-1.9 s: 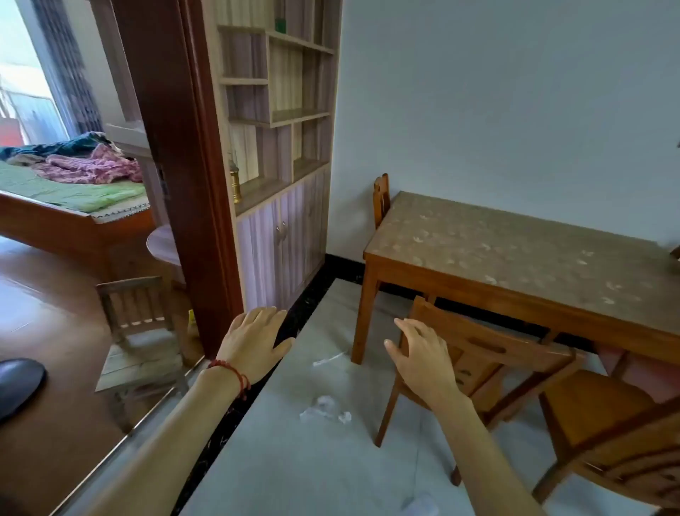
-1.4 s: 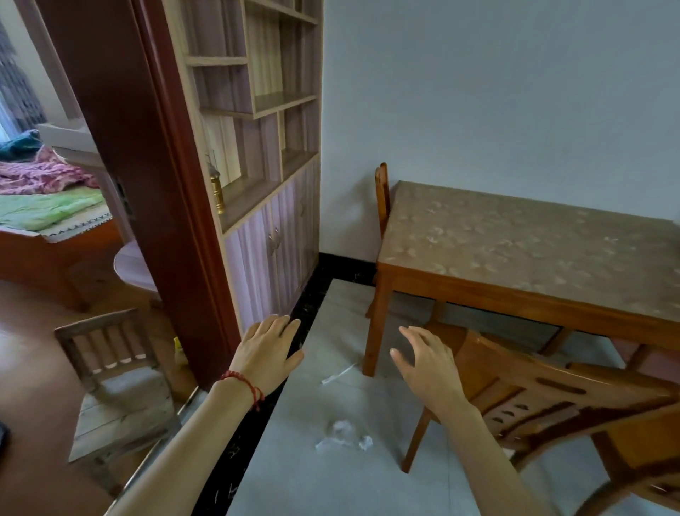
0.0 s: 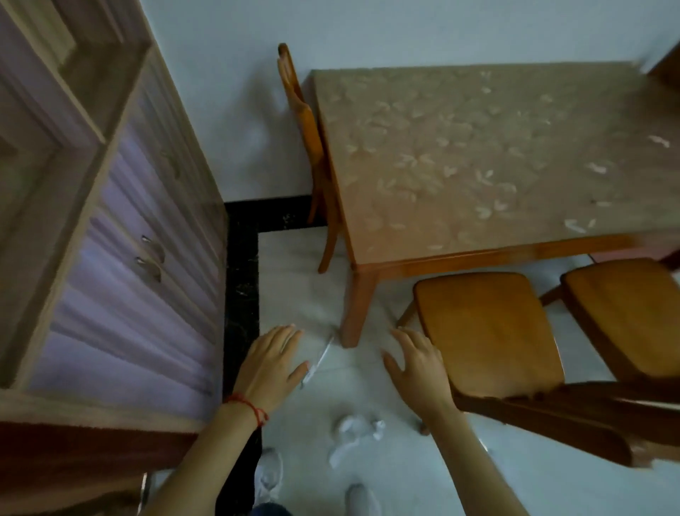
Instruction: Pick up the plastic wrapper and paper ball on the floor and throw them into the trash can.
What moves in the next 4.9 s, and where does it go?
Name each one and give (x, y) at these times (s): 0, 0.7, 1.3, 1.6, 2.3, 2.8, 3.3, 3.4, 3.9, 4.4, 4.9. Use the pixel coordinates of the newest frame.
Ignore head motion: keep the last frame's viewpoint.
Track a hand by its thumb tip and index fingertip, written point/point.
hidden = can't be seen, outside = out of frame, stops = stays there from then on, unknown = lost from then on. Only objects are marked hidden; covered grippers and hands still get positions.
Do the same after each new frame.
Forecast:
long white paper wrapper: (318, 362) (318, 362) (318, 362) (318, 362) (320, 357) (317, 362) (331, 385) (330, 391) (324, 392) (325, 379) (321, 377)
crumpled clear plastic bag: (350, 433) (350, 433) (350, 433) (350, 433) (350, 433) (350, 433) (350, 433) (350, 433) (346, 428) (350, 414) (355, 414)
left hand: (307, 342)/(299, 338) (312, 342)/(306, 336) (320, 381)/(316, 371) (321, 386)/(318, 372) (316, 371)/(310, 369) (314, 373)/(312, 371) (329, 394)/(326, 392) (328, 400)/(325, 398) (323, 402)/(320, 400) (325, 390)/(323, 389) (319, 389)/(316, 386)
right hand: (383, 349)/(389, 331) (363, 372)/(373, 361) (359, 398)/(366, 390) (358, 402)/(364, 392) (354, 400)/(358, 391) (354, 405)/(357, 395) (349, 415)/(353, 402) (346, 419)/(349, 404) (347, 417)/(350, 411) (356, 405)/(359, 403) (362, 405)/(364, 401)

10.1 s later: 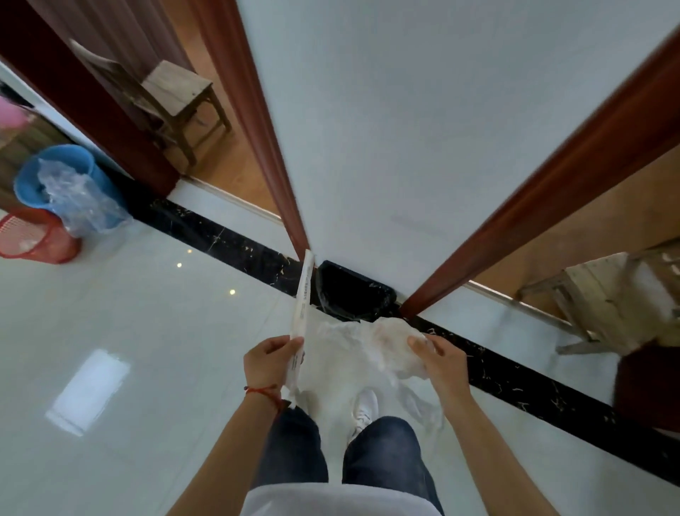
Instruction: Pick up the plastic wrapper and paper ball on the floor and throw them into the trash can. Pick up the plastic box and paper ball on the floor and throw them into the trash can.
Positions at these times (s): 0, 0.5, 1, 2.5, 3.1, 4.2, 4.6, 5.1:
long white paper wrapper: (300, 322) (313, 301) (321, 305) (363, 291) (363, 291) hidden hidden hidden
crumpled clear plastic bag: (390, 349) (363, 337) (366, 336) (345, 289) (345, 289) hidden hidden hidden
left hand: (302, 338)/(298, 339) (306, 302)/(304, 304) (319, 301)/(318, 304) (309, 289)/(306, 284) (314, 287)/(313, 278) (459, 470)/(435, 433) outside outside
right hand: (407, 338)/(412, 337) (382, 330)/(383, 329) (381, 331)/(382, 330) (367, 293)/(376, 298) (361, 303)/(378, 296) outside outside outside

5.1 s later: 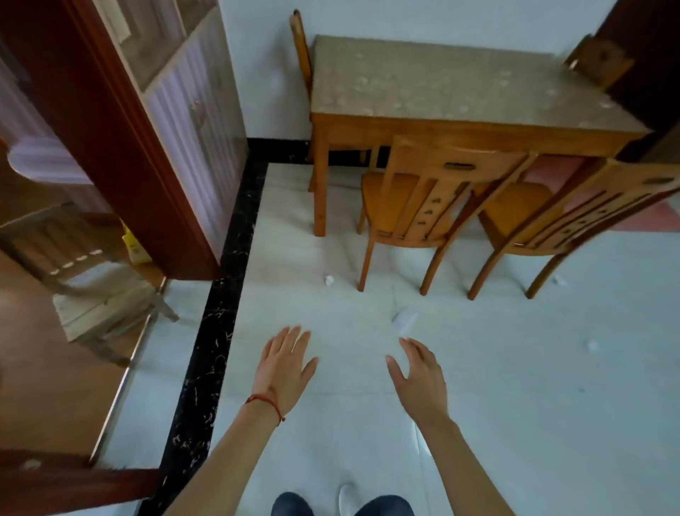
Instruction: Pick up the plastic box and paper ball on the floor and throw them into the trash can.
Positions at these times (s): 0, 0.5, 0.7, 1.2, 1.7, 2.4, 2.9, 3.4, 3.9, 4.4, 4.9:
translucent plastic box with purple label: (405, 320) (405, 320) (405, 320) (405, 320) (405, 320) (405, 320) (405, 320) (402, 319) (393, 311) (369, 311) (369, 315)
left hand: (316, 354)/(306, 325) (349, 301)/(338, 284) (362, 271)/(349, 258) (369, 236)/(365, 224) (376, 226)/(372, 220) (387, 263)/(383, 257) (382, 294)/(382, 286) (376, 302)/(375, 294) (368, 297)/(364, 291) (341, 281)/(335, 281) (333, 283)/(329, 281)
right hand: (390, 355)/(402, 337) (405, 314)/(416, 303) (413, 285)/(422, 278) (409, 254)/(419, 252) (411, 245)/(423, 246) (415, 280)/(423, 279) (406, 305)/(414, 303) (399, 308)/(412, 309) (394, 303)/(405, 303) (370, 301)/(375, 299) (370, 305)/(375, 302)

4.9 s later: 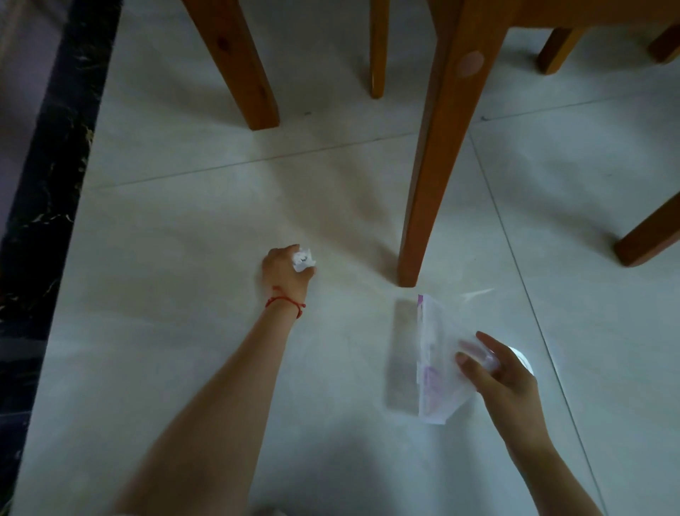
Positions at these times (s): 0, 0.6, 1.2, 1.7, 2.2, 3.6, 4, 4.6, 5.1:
translucent plastic box with purple label: (445, 360) (465, 369) outside hidden hidden hidden hidden hidden hidden
small white paper ball: (303, 260) (358, 304) (471, 428) hidden hidden hidden hidden hidden hidden
left hand: (315, 273)/(304, 264) (367, 303)/(363, 311) (481, 422)/(488, 451) unknown
right hand: (458, 358)/(472, 333) (478, 365)/(490, 349) outside unknown

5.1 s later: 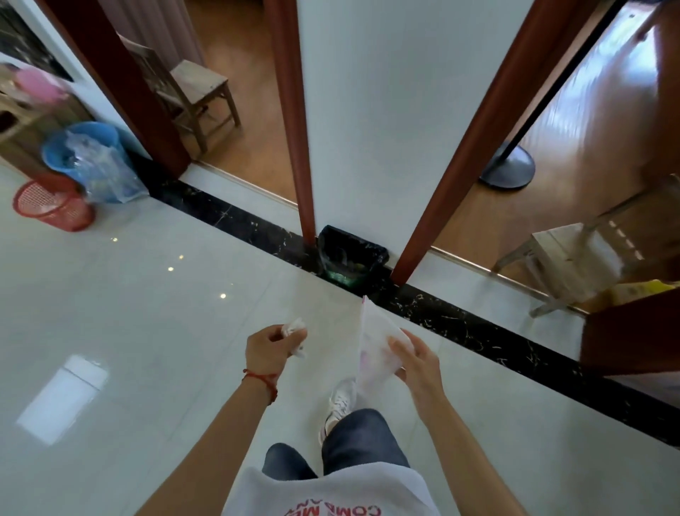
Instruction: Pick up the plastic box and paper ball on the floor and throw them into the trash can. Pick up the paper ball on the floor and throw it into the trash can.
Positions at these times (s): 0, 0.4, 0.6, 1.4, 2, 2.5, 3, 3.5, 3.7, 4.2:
translucent plastic box with purple label: (378, 347) (374, 299) (372, 285) (370, 262) (371, 271) (360, 266) (350, 249) (350, 249) (350, 249) hidden
small white paper ball: (294, 334) (303, 261) (309, 239) (323, 220) (351, 221) (354, 224) hidden hidden hidden hidden
left hand: (306, 330)/(302, 342) (313, 251)/(309, 264) (318, 232)/(313, 241) (329, 215)/(326, 215) (341, 214)/(335, 218) (328, 229)/(326, 223) (325, 227)/(322, 220) (336, 210)/(333, 201) (342, 198)/(338, 191) (374, 176)/(375, 163)
right hand: (387, 338)/(394, 330) (382, 271)/(389, 269) (378, 253)/(386, 252) (376, 232)/(379, 230) (377, 242)/(382, 246) (368, 237)/(368, 245) (367, 233)/(373, 244) (369, 218)/(384, 213) (375, 211)/(391, 207) (403, 202)/(421, 209)

